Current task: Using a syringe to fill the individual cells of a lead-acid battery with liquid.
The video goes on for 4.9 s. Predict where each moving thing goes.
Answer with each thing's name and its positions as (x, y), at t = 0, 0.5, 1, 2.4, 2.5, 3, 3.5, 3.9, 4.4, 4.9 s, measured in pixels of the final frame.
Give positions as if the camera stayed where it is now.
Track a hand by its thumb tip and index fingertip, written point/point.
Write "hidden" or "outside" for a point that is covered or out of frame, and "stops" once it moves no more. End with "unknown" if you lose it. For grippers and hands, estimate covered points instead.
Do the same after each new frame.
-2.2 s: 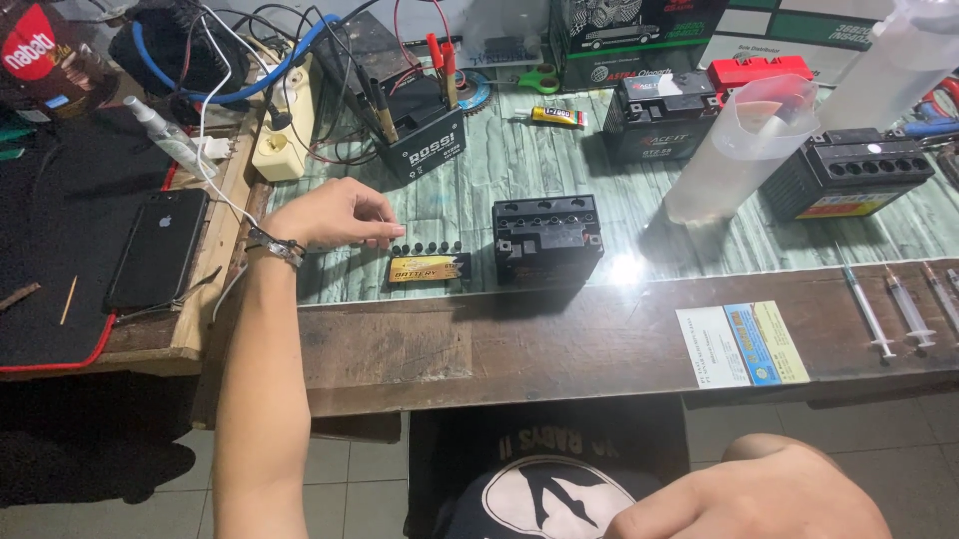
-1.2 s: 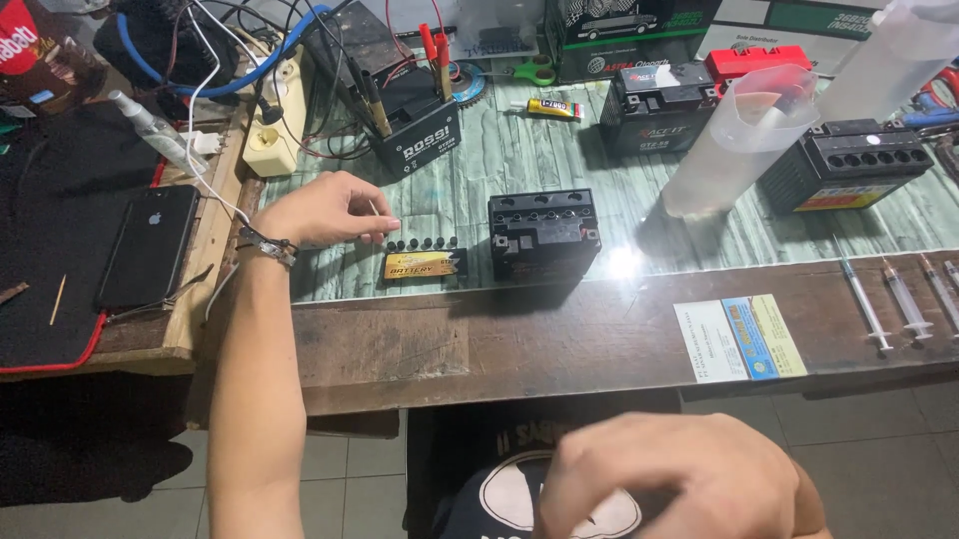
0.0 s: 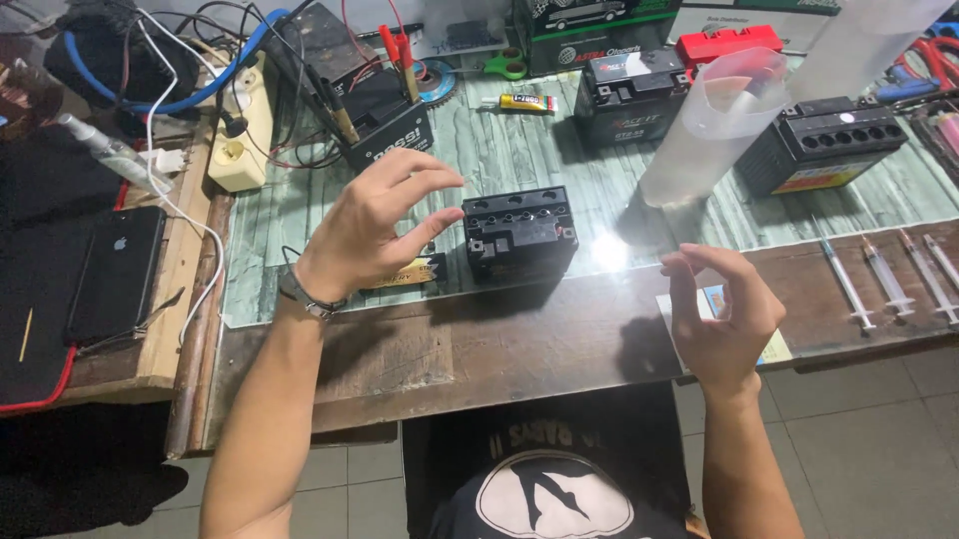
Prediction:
slim syringe with blue needle hub: (845, 283) (845, 283) (842, 276) (824, 84) (793, 30) (684, 13) (669, 60) (632, 89) (638, 95) (600, 126)
left hand: (462, 217)/(462, 187) (451, 202)/(446, 171) (440, 201)/(434, 178) (446, 198)/(433, 185) (445, 198)/(433, 185) (447, 176)/(437, 157) (562, 115)/(571, 91) (560, 151)/(567, 129) (535, 139)/(549, 122) (564, 161)/(566, 130)
right hand: (682, 258)/(685, 256) (928, 298)/(945, 287) (833, 292)/(861, 287) (813, 92)/(868, 64) (759, 29)/(799, 12) outside (670, 41)/(705, 20) (627, 73)/(649, 50) (645, 60)/(682, 20) (594, 103)/(613, 58)

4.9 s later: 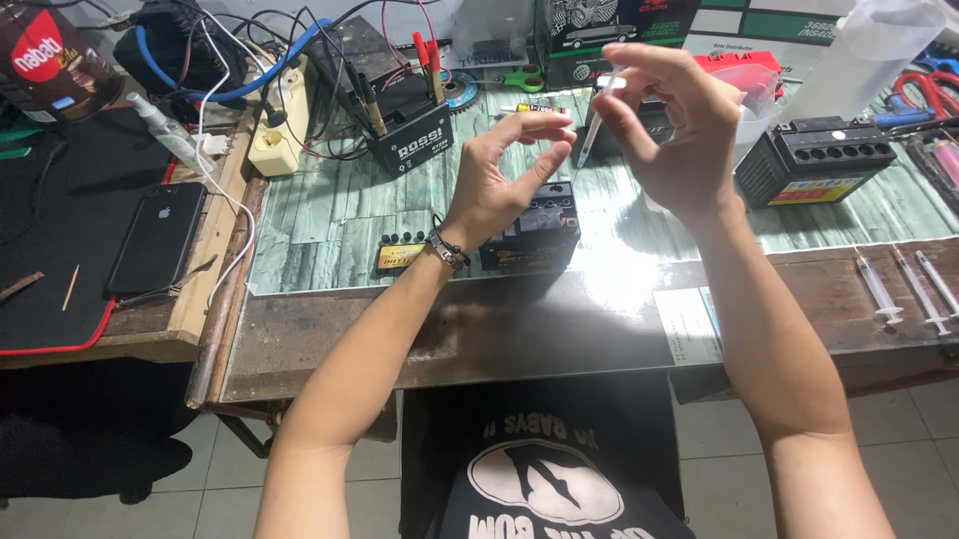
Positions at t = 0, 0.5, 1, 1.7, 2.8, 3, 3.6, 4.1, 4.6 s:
slim syringe with blue needle hub: (599, 114) (581, 129) (579, 131) (579, 144) (578, 157) stops
left hand: (568, 150)/(571, 122) (574, 160)/(575, 140) (575, 163)/(578, 141) (579, 167)/(581, 160) (582, 179)/(580, 173) (582, 179)/(579, 174) (582, 182)/(578, 173) (583, 181)/(573, 179) (583, 181)/(568, 181)
right hand: (596, 96)/(613, 56) (573, 114)/(583, 83) (571, 120)/(579, 92) (583, 107)/(571, 101) (579, 122)/(566, 122) (581, 123)/(566, 124) (574, 127)/(573, 126) (573, 126)/(582, 128) (567, 132)/(592, 113)

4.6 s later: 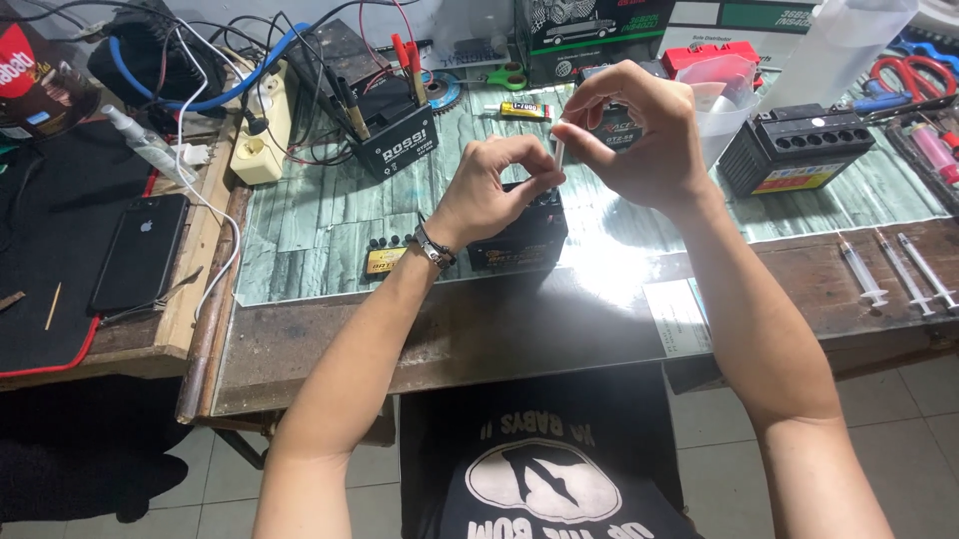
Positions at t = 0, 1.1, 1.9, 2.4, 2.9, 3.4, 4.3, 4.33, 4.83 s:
left hand: (567, 177)/(552, 178) (567, 175)/(553, 179) (567, 176)/(554, 180) (569, 176)/(555, 179) (569, 176)/(554, 180) (570, 178)/(556, 179) (569, 176)/(560, 175) (569, 176)/(560, 175) (570, 187)/(559, 148)
right hand: (548, 129)/(572, 109) (552, 114)/(596, 89) (555, 100)/(608, 77) (555, 95)/(611, 70) (556, 87)/(614, 56) (557, 74)/(614, 39) (560, 56)/(610, 15) (562, 56)/(611, 13) (574, 169)/(592, 21)

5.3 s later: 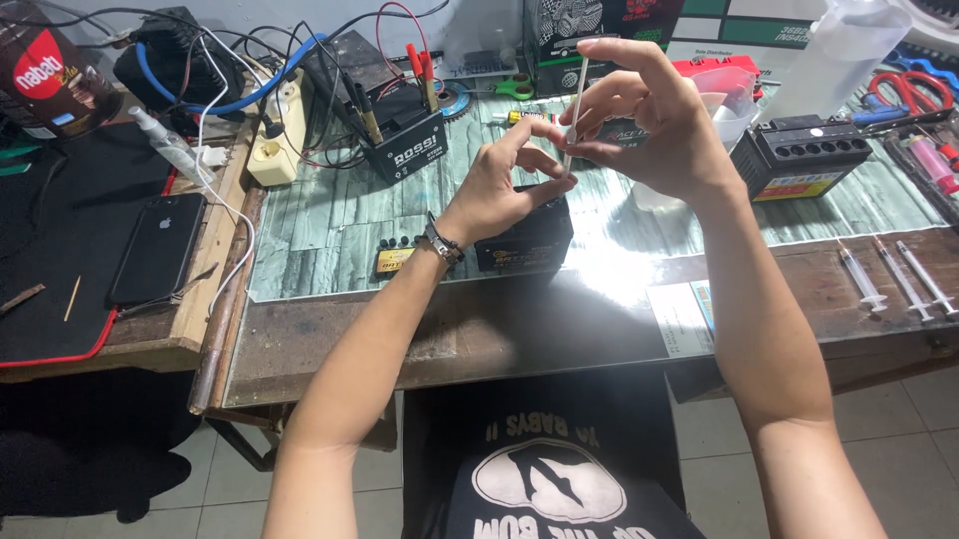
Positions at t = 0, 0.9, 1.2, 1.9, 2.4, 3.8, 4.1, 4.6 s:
slim syringe with blue needle hub: (569, 147) (743, 29) (788, 39) (787, 43) (784, 44) (779, 49) (782, 48) (791, 41)
left hand: (575, 189)/(564, 145) (533, 131)/(539, 116) (535, 132)/(538, 118) (537, 134)/(540, 121) (538, 135)/(541, 122) stops
right hand: (565, 156)/(583, 51) outside outside outside outside (815, 2)/outside (824, 3)/outside outside

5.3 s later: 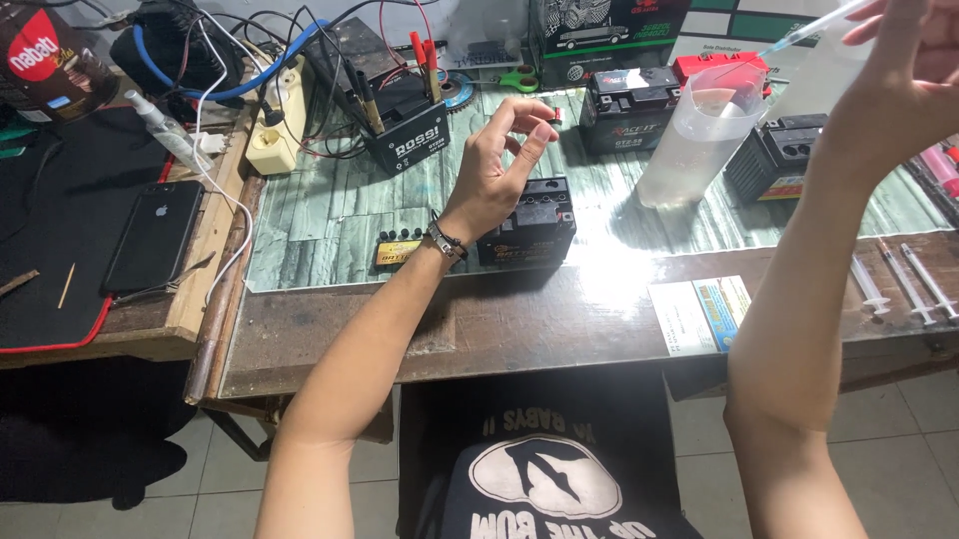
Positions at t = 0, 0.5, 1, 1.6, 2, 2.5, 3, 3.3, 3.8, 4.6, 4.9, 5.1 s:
slim syringe with blue needle hub: (817, 25) (675, 72) (617, 103) (578, 138) (575, 141) (572, 147) (572, 155) stops
left hand: (547, 129)/(552, 122) (548, 130)/(552, 120) (544, 128)/(549, 121) (545, 129)/(551, 123) (547, 131)/(554, 125) (564, 152)/(571, 133) (577, 176)/(574, 159) (577, 176)/(573, 163) (576, 176)/(572, 165) stops
right hand: outside/(879, 20) (709, 27)/(733, 20) (631, 69)/(656, 44) (576, 106)/(590, 85) (573, 109)/(585, 91) (564, 124)/(578, 103) (570, 133)/(579, 118) (569, 136)/(577, 121) stops

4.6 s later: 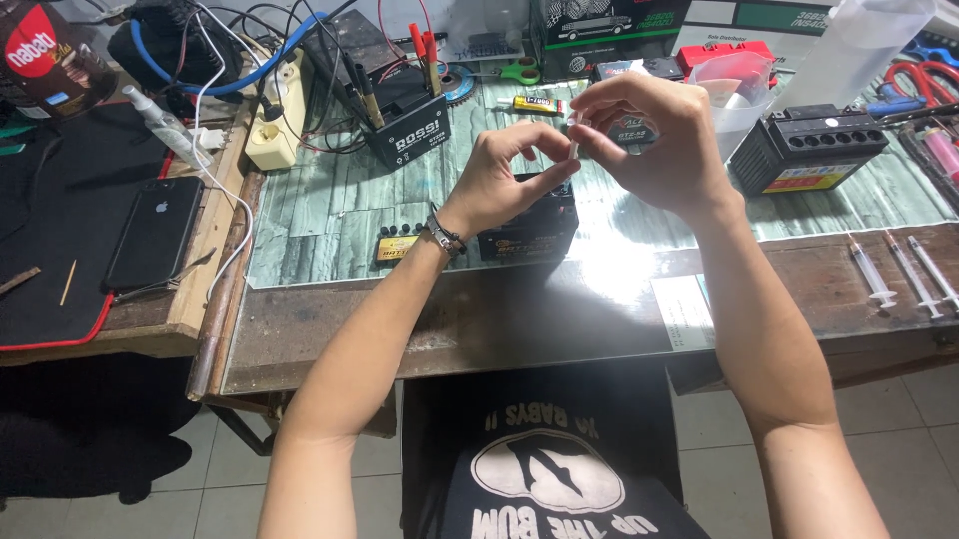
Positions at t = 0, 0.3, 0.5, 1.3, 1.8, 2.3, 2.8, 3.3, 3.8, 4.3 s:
right hand: (570, 128)/(577, 113) (567, 130)/(572, 113) (566, 131)/(571, 115) (568, 116)/(582, 104) (566, 117)/(598, 90) (568, 112)/(609, 84) (572, 103)/(621, 73) (576, 90)/(630, 59) (576, 77)/(633, 44) (579, 62)/(639, 31)

